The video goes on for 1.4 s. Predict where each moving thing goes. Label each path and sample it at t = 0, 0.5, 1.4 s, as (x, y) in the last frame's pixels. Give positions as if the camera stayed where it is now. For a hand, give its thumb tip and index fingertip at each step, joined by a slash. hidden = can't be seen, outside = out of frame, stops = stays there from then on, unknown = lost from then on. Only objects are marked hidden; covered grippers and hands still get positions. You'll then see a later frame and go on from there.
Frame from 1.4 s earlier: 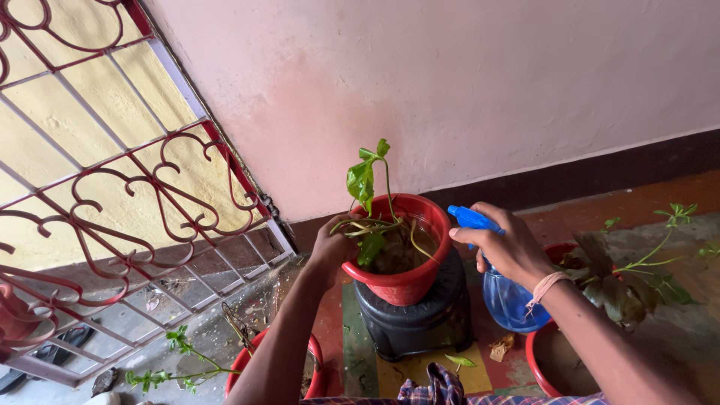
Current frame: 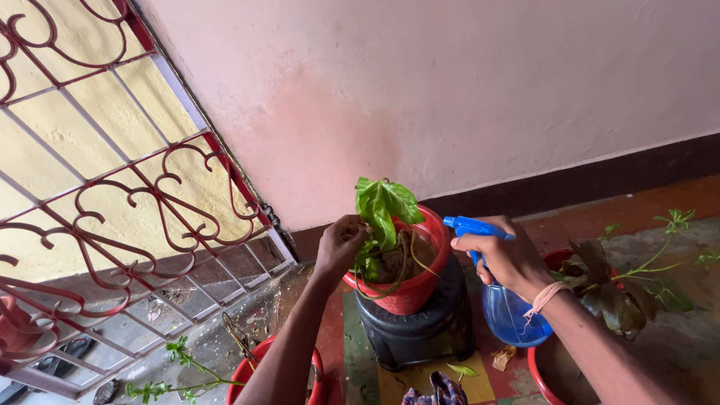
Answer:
left hand: (369, 229)/(366, 224) (369, 231)/(361, 238) (363, 224)/(371, 221)

